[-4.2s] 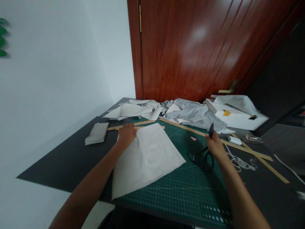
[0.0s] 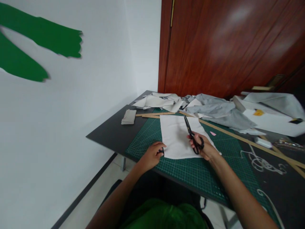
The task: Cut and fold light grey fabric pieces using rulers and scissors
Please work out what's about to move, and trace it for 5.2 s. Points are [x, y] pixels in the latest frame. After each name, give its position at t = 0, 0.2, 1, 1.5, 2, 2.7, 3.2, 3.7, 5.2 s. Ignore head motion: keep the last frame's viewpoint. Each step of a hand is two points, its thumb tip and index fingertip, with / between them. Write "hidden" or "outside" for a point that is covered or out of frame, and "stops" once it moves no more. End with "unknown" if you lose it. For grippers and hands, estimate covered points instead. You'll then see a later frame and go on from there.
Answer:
light grey square fabric piece: [181, 135] [183, 135] [184, 134] [182, 134] [181, 139] [180, 141] stops
black tailor scissors: [192, 135] [189, 137] [182, 144] [188, 152] [191, 186] [180, 212] hidden hidden [169, 204]
left hand: [161, 154]/[167, 148] [166, 157]/[170, 148] [162, 153]/[169, 150] [167, 157]/[168, 160] [162, 165]/[165, 170] [162, 166]/[163, 171] [161, 166]/[162, 170] [160, 167]/[163, 171] [160, 168]/[162, 172]
right hand: [194, 135]/[189, 133] [197, 132]/[184, 140] [193, 145]/[178, 144] [201, 151]/[186, 153] [211, 210]/[185, 188] outside/[179, 217] unknown

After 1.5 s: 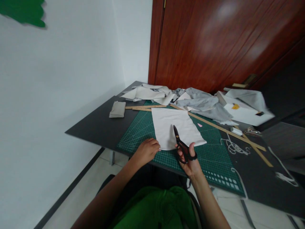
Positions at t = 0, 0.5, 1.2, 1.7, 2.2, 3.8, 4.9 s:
light grey square fabric piece: [173, 127] [173, 132] [172, 134] stops
black tailor scissors: [180, 144] [182, 174] [172, 197] hidden hidden [162, 191] hidden
left hand: [159, 149]/[160, 152] [155, 158]/[158, 162] [155, 159]/[156, 163] [154, 158]/[155, 162] stops
right hand: [192, 142]/[178, 145] [199, 191]/[177, 176] [179, 221]/[171, 201] unknown

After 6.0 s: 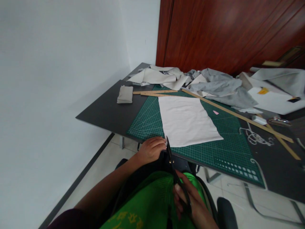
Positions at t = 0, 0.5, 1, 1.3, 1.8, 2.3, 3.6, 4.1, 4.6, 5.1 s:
black tailor scissors: [173, 170] [173, 170] [173, 169] [173, 169] [172, 170] [172, 170] [172, 165] stops
left hand: [164, 147]/[167, 149] [164, 147]/[167, 149] [164, 147]/[167, 150] [164, 147]/[167, 149] [165, 148]/[167, 149] [165, 148]/[167, 146] [164, 141]/[167, 137] stops
right hand: [176, 183]/[170, 172] [176, 183]/[170, 171] [175, 183]/[170, 172] [174, 183]/[169, 171] [175, 183]/[169, 171] [176, 184]/[170, 173] [175, 178]/[171, 172] [173, 176]/[170, 169] stops

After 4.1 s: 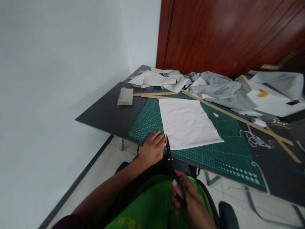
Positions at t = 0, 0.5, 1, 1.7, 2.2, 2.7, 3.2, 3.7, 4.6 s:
black tailor scissors: [172, 167] [173, 168] [172, 168] [173, 164] [172, 159] [171, 158] [170, 158] [170, 158] [172, 161]
left hand: [165, 144]/[168, 140] [165, 144]/[167, 140] [165, 145]/[169, 140] [165, 144]/[169, 138] [165, 145]/[169, 140] [164, 146]/[169, 141] [167, 143]/[166, 132] [168, 144]/[166, 133] [170, 145]/[164, 132]
right hand: [174, 180]/[171, 173] [175, 182]/[172, 173] [174, 182]/[170, 173] [180, 175]/[176, 175] [174, 169]/[173, 170] [172, 167]/[170, 166] [172, 167]/[170, 165] [172, 168]/[170, 165] [178, 174]/[173, 172]

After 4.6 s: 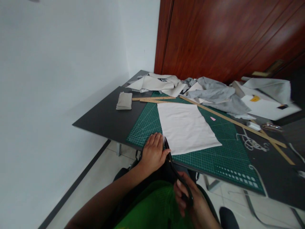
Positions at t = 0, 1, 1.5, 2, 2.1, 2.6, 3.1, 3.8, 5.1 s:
light grey square fabric piece: [185, 127] [194, 136] stops
black tailor scissors: [172, 167] [218, 171] [199, 173] [180, 174] [178, 171] [177, 167] stops
left hand: [170, 149]/[163, 136] [172, 159]/[173, 143] [167, 142]/[172, 144] [169, 145]/[172, 144] [168, 146]/[172, 144] [169, 147]/[172, 145] [169, 147]/[172, 146] [170, 148]/[172, 147] [169, 146]/[170, 138]
right hand: [178, 180]/[173, 178] [226, 180]/[219, 178] unknown

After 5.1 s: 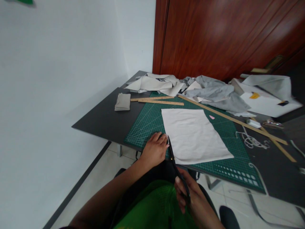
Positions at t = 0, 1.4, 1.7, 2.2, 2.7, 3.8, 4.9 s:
light grey square fabric piece: [192, 135] [192, 135] [192, 135] [192, 135] [192, 135] [192, 136] [200, 146]
black tailor scissors: [174, 165] [176, 164] [175, 160] [174, 159] [173, 159] [176, 166] [212, 182]
right hand: [176, 177]/[172, 169] [181, 173]/[176, 173] [179, 168]/[175, 170] [177, 166]/[173, 165] [177, 168]/[174, 166] [183, 176]/[177, 175] [219, 205]/[211, 186]

